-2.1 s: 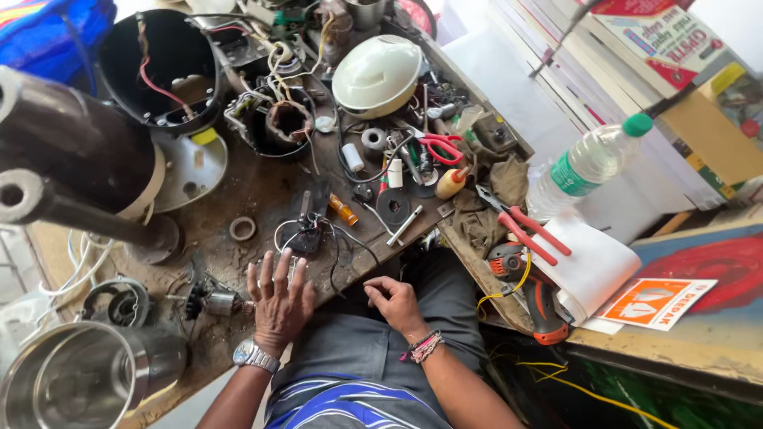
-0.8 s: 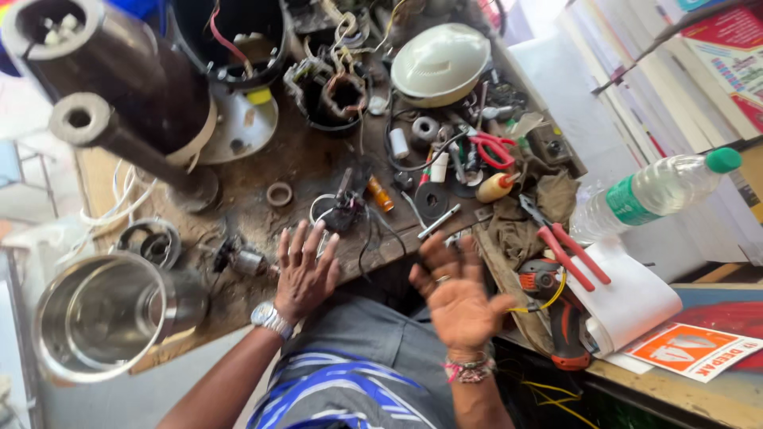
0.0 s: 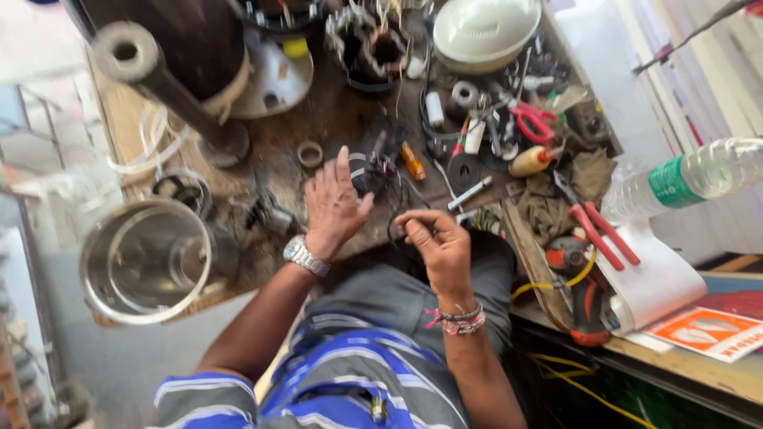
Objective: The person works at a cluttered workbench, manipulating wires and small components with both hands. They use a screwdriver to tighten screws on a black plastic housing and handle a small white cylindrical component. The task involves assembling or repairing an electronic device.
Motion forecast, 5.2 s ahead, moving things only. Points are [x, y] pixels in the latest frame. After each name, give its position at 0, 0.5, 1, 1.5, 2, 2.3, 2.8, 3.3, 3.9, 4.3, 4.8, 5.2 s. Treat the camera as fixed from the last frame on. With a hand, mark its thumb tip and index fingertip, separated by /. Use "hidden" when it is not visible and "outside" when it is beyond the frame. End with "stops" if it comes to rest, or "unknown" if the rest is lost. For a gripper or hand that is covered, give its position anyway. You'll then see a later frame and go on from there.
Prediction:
black switch plate with wires and white capacitor: [379, 161] [386, 176] [390, 172] [395, 176] [403, 177] [397, 175] [408, 175] [413, 164] [403, 176] [404, 180] [402, 172] [399, 169]
left hand: [367, 197]/[339, 147] [373, 182]/[371, 164] [354, 173]/[352, 166] [388, 174]/[380, 174] [375, 181]/[374, 182] [369, 148]/[363, 153] [384, 143]/[377, 150] [375, 173]/[381, 174] [380, 175]/[379, 158] [378, 171]/[374, 168] [376, 155]/[373, 149] [379, 169]/[376, 158]
right hand: [410, 224]/[405, 219] [389, 188]/[389, 147] [380, 165]/[380, 165] [385, 153]/[382, 147] [404, 146]/[396, 148] [404, 149]/[396, 152] [413, 144]/[405, 155] [393, 171]/[383, 151] [383, 163]/[374, 171] [385, 159]/[384, 155] [377, 163]/[377, 154] [381, 161]/[395, 155]

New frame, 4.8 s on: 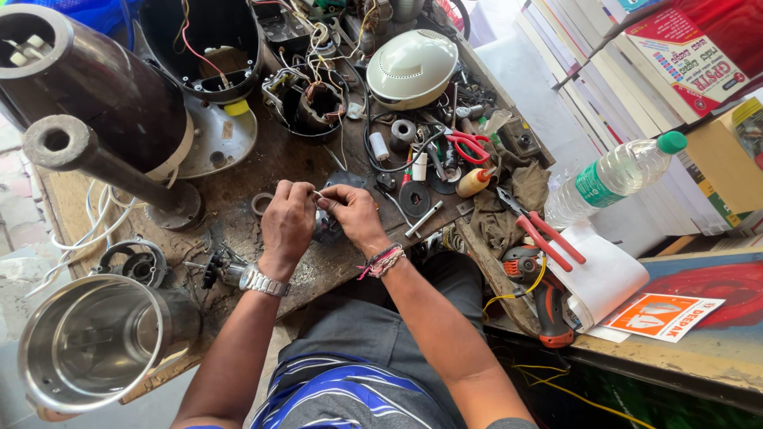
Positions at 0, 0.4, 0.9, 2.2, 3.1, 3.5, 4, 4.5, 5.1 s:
black switch plate with wires and white capacitor: [334, 210] [333, 207] [332, 204] [330, 213] [335, 213] [338, 211] [342, 210] [342, 219] [347, 221]
left hand: [312, 194]/[308, 189] [319, 208]/[314, 197] [310, 204]/[305, 203] [309, 208]/[306, 210] [306, 216]/[305, 224] [311, 220]/[313, 222] [306, 219]/[306, 225] [321, 220]/[319, 233] [321, 225]/[322, 228]
right hand: [318, 201]/[317, 193] [323, 198]/[337, 189] [318, 213]/[306, 191] [313, 221]/[310, 200] [317, 221]/[312, 212] [322, 215]/[315, 210] [324, 220]/[320, 215] [331, 223]/[329, 217] [337, 222]/[333, 218]

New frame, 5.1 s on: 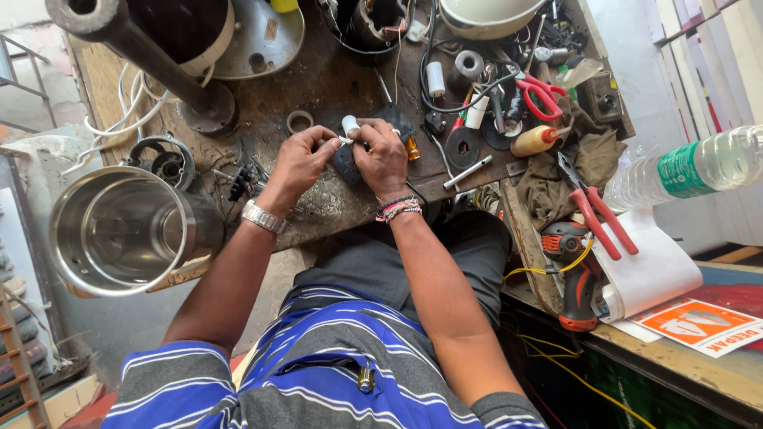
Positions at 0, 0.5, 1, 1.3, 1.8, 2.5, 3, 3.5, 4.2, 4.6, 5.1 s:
left hand: [339, 141]/[339, 146] [350, 143]/[343, 157] [340, 139]/[340, 147] [345, 137]/[344, 148] [343, 138]/[343, 145] [349, 135]/[346, 142] [340, 136]/[328, 131] [322, 143]/[321, 142] outside outside outside
right hand: [357, 142]/[354, 136] [356, 142]/[360, 137] [357, 137]/[356, 130] [359, 137]/[356, 131] [363, 131]/[353, 127] [367, 132]/[355, 129] [390, 151]/[395, 126] [440, 226]/[441, 220] [433, 221]/[429, 214] stops

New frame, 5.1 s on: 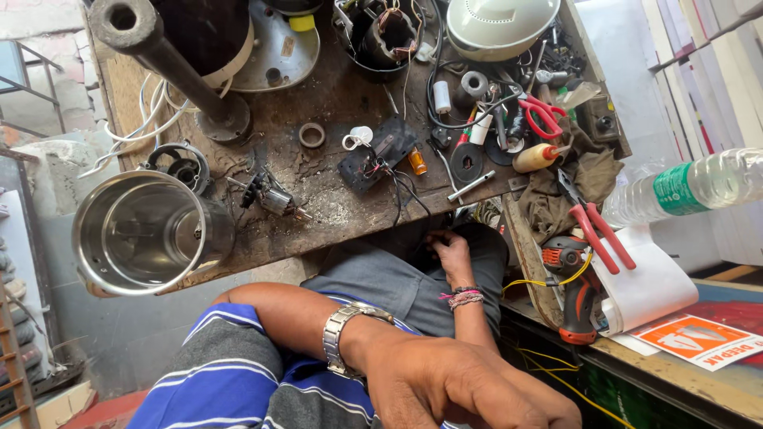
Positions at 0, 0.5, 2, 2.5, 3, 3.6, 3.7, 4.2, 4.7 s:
left hand: outside outside [374, 219]/[369, 193] [382, 218]/[382, 196] [377, 217]/[376, 196] [381, 224]/[372, 190] [381, 224]/[372, 190] [382, 239]/[374, 210] [382, 226]/[373, 198]

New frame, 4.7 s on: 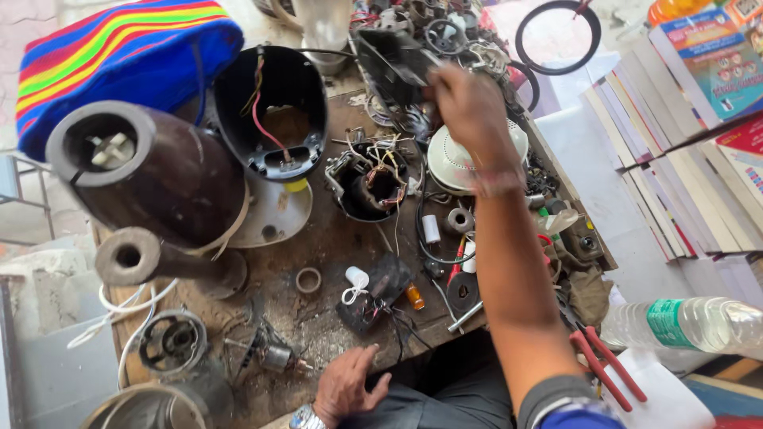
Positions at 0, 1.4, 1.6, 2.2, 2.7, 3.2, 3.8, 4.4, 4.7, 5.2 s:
black rectangular plastic housing: [395, 67] [380, 311] [388, 308] [390, 315] [364, 277] [317, 222] [304, 229] [279, 281] [285, 269] [270, 277]
left hand: [387, 376]/[374, 345] [377, 346]/[372, 286] [387, 340]/[380, 288] [348, 346]/[378, 298] [336, 291]/[347, 269] [305, 223]/[286, 190] [287, 246]/[293, 228] [281, 302]/[296, 289] [284, 296]/[290, 287] [237, 300]/[271, 275]
right hand: [438, 83]/[429, 87] [433, 368]/[435, 301] [432, 361]/[437, 302] [433, 376]/[438, 311] [433, 352]/[415, 307] [421, 342]/[453, 301] [407, 353]/[412, 319] [410, 267]/[395, 246] [385, 243]/[376, 215] [401, 279]/[401, 260]

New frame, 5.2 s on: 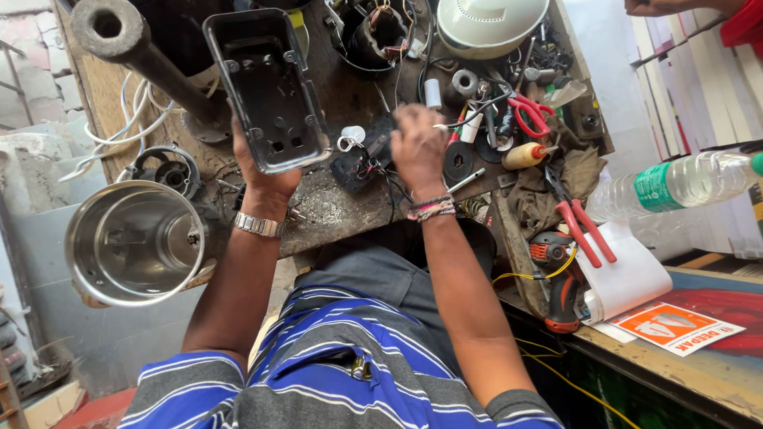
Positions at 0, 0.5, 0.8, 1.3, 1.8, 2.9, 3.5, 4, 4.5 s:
black switch plate with wires and white capacitor: [365, 156] [365, 165] [373, 169] [444, 152] [462, 140] [452, 145] [431, 145] [421, 142] [424, 139]
black rectangular plastic housing: [267, 92] [264, 119] [261, 126] [343, 162] [361, 185] [382, 210] stops
left hand: [234, 109]/[268, 91] [215, 127]/[283, 92] [215, 137]/[278, 97] [320, 133]/[341, 135] [350, 147]/[347, 130] [386, 172]/[403, 155] [408, 160]/[383, 125] [392, 155]/[381, 125] [383, 165]/[380, 128]
right hand: [396, 135]/[398, 114] [406, 159]/[369, 116] [411, 145]/[396, 124] [478, 111]/[490, 107] [484, 84]/[498, 80] [478, 136]/[485, 137] [450, 143]/[456, 143] [440, 139]/[443, 138] [441, 132]/[445, 131]

